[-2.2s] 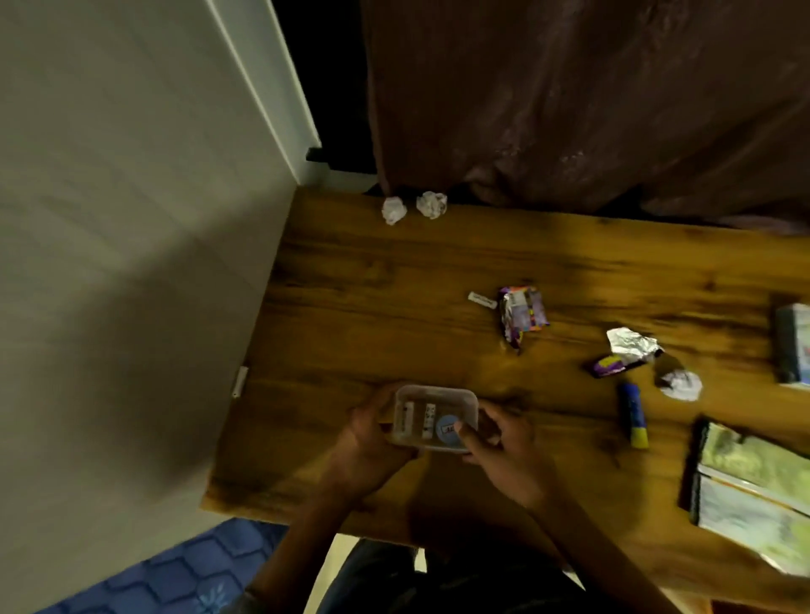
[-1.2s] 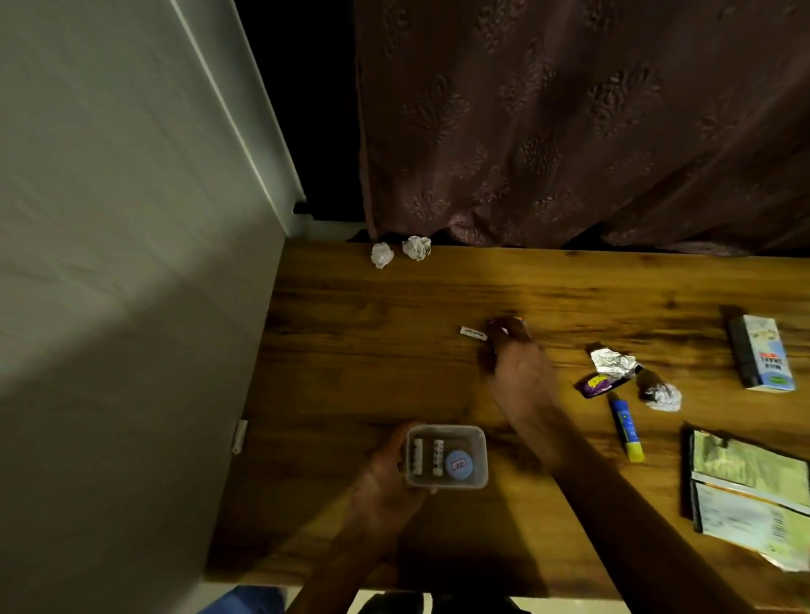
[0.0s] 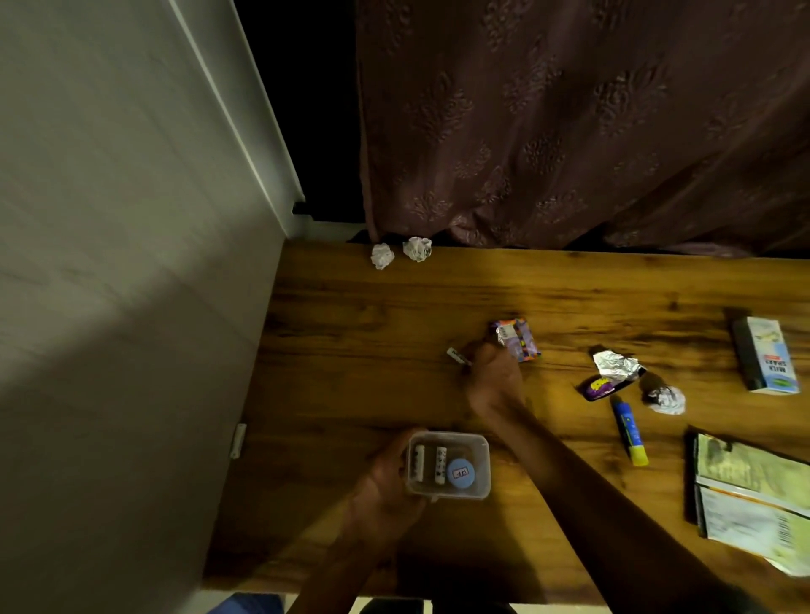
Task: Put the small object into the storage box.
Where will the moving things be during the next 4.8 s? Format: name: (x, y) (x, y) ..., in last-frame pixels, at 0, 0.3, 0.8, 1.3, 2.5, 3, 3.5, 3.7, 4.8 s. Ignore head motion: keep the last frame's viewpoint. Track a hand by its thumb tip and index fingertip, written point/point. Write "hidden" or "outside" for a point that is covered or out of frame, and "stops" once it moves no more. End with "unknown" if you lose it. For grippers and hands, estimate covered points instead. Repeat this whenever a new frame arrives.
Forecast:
small white battery: (458, 357) (448, 385) (439, 478) (428, 471) hidden hidden hidden hidden hidden
small white battery: (238, 441) (238, 441) (238, 441) (238, 441) (238, 441) (236, 441) (378, 425) (431, 444) hidden
right hand: (473, 367)/(467, 353) (454, 401)/(451, 387) (444, 475)/(444, 470) (438, 471)/(426, 455) (253, 459)/(258, 413) (237, 463)/(233, 424) (380, 448)/(373, 405) (434, 471)/(434, 427) (491, 478)/(500, 444)

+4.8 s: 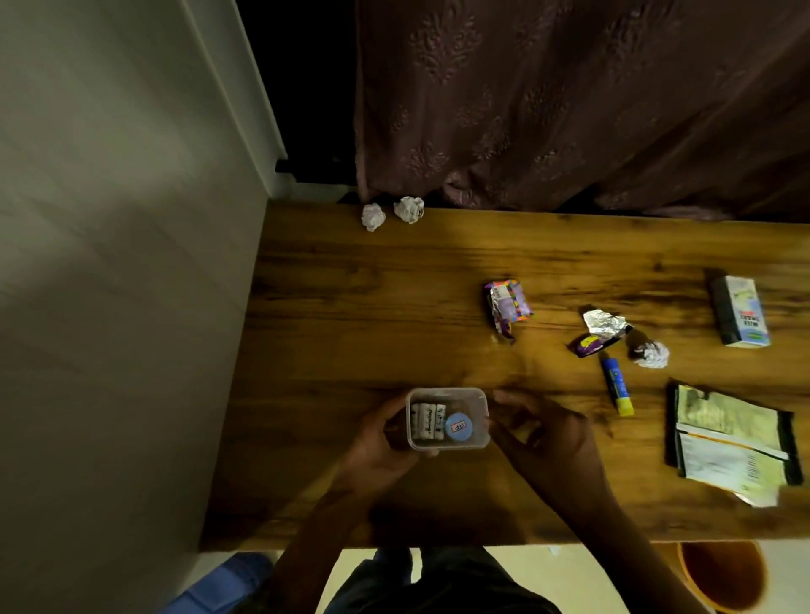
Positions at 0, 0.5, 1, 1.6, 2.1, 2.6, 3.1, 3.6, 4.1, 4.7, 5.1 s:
clear plastic storage box: (447, 419) (472, 437) (616, 529) outside outside outside outside outside outside outside outside
left hand: (415, 458)/(413, 403) (457, 479)/(449, 424) (601, 576)/(579, 492) outside outside outside outside outside outside outside outside
right hand: (491, 429)/(500, 397) (515, 449)/(507, 439) (692, 554)/(649, 534) outside outside outside outside outside outside outside outside

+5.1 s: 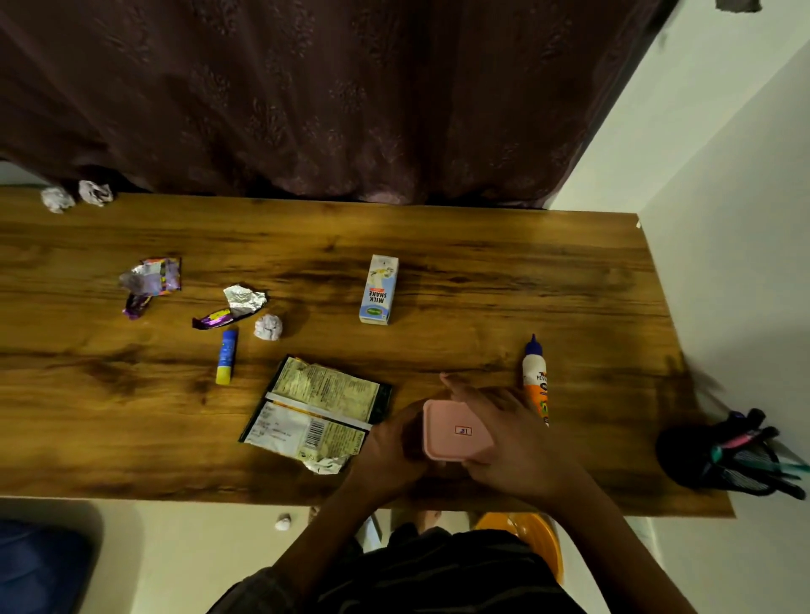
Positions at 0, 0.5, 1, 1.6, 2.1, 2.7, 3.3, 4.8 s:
clear plastic storage box: (457, 439) (462, 439) (461, 440) (461, 438) (451, 451) (447, 452) (447, 453) (448, 460)
pink box lid: (459, 430) (462, 432) (462, 433) (462, 431) (452, 444) stops
left hand: (443, 459)/(437, 400) (431, 448)/(425, 397) (427, 418)/(419, 411) (427, 416)/(419, 382) (427, 441)/(417, 448) (428, 381)/(423, 387) (425, 381)/(423, 389) (319, 547)/(364, 540)
right hand: (457, 459)/(449, 368) (456, 437)/(470, 382) (498, 429)/(502, 425) (500, 435)/(505, 438) (478, 421)/(478, 417) (475, 386)/(467, 424) (477, 389)/(467, 418) (566, 591)/(508, 561)

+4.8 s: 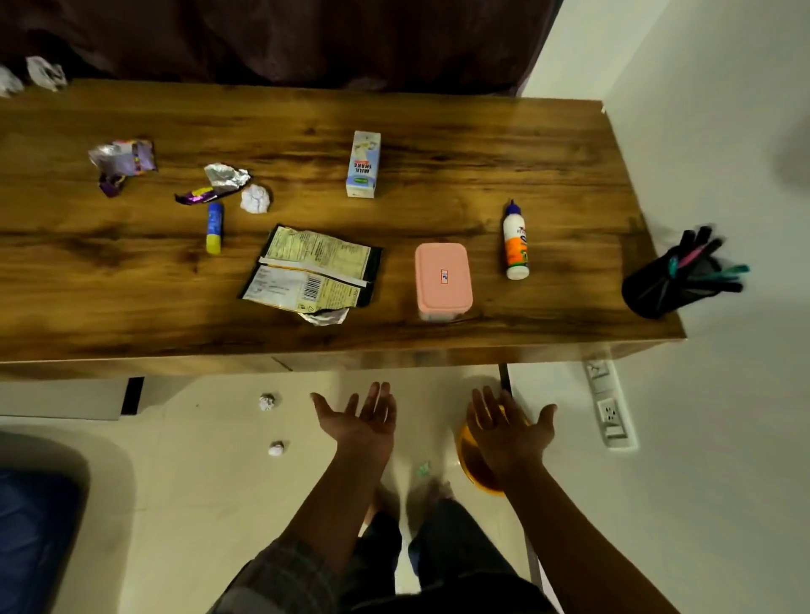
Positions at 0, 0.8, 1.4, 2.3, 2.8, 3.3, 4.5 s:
clear plastic storage box: (442, 299) (442, 299) (442, 299) (442, 299) (442, 299) (442, 299) (393, 341)
pink box lid: (443, 277) (443, 277) (443, 277) (443, 277) (443, 277) (443, 277) (392, 328)
wooden desk drawer: (468, 357) (468, 357) (458, 357) (475, 404) (479, 416) stops
left hand: (326, 387)/(365, 390) (333, 377)/(374, 364) (336, 359)/(374, 350) (333, 447)/(373, 430) unknown
right hand: (548, 400)/(497, 392) (510, 381)/(480, 368) (518, 357)/(479, 355) (522, 430)/(495, 417) unknown

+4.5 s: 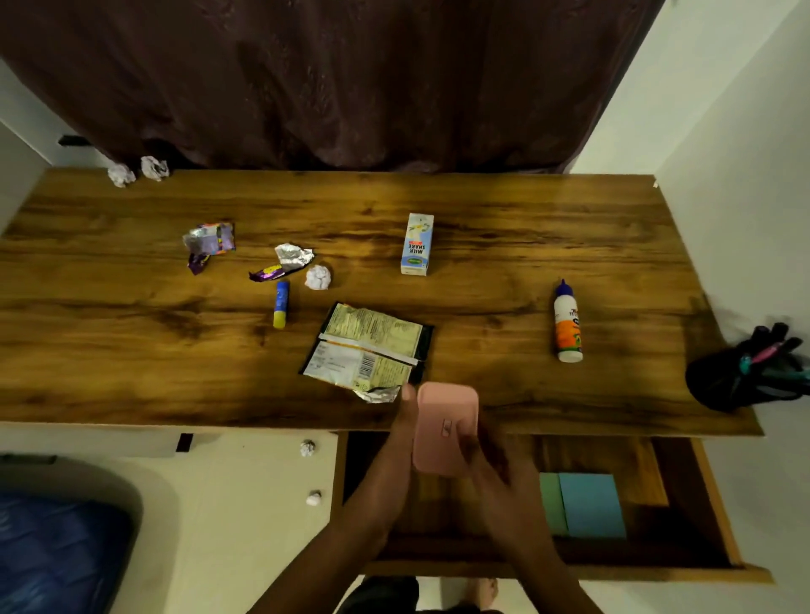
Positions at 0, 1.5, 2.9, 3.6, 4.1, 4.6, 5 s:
clear plastic storage box: (445, 438) (376, 499) (365, 505) stops
pink box lid: (445, 429) (374, 494) (365, 501) stops
blue and yellow glue stick: (280, 304) (280, 304) (283, 309) (440, 500) (414, 487) (403, 498) hidden
left hand: (403, 396)/(437, 394) (398, 504)/(374, 492) (288, 302)/(267, 300) (445, 502)/(438, 489) (356, 505)/(357, 496) (344, 530)/(349, 519) (321, 532)/(330, 518)
right hand: (464, 434)/(463, 417) (403, 510)/(392, 505) (436, 485)/(436, 482) (438, 528)/(439, 514) (406, 493)/(414, 481) (408, 507)/(410, 501) (411, 513)/(414, 504)

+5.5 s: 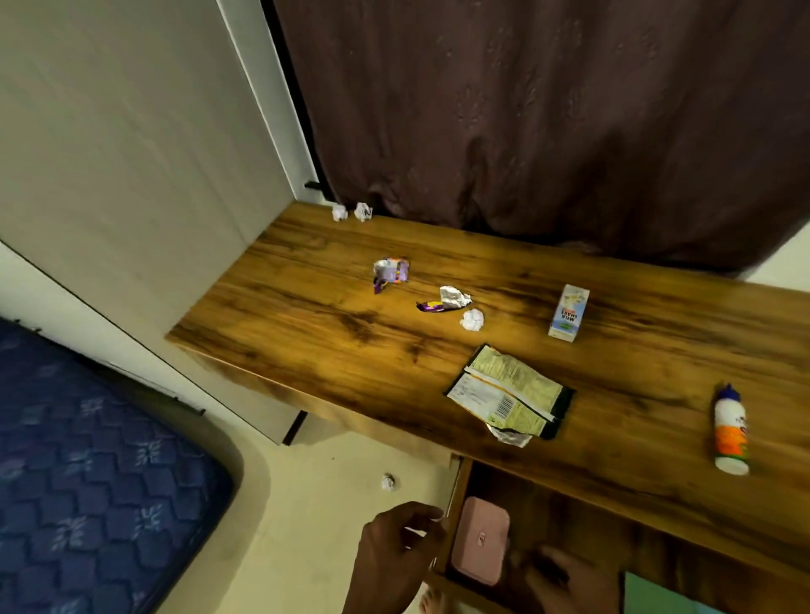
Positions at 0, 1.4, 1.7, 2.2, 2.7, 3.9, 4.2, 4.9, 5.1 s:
green foil snack packet: (510, 394) (548, 383) (577, 387) stops
white and orange glue bottle: (730, 430) (730, 430) (730, 430) (730, 430) (730, 430) (730, 430) (730, 430) (732, 433) (707, 458)
left hand: (447, 523)/(447, 520) (519, 387)/(524, 398) (543, 402)/(544, 415) (495, 373)/(502, 384) (398, 335)/(414, 344) (571, 444)/(584, 456) (542, 447)/(558, 459) (540, 456)/(551, 464) (545, 471)/(545, 473)
right hand: (511, 577)/(521, 562) (570, 476)/(578, 464) (575, 474)/(583, 463) (562, 440)/(569, 431) (495, 413)/(505, 396) (757, 513)/(775, 498) (771, 473)/(805, 468) (719, 450)/(741, 463) (695, 474)/(710, 476)

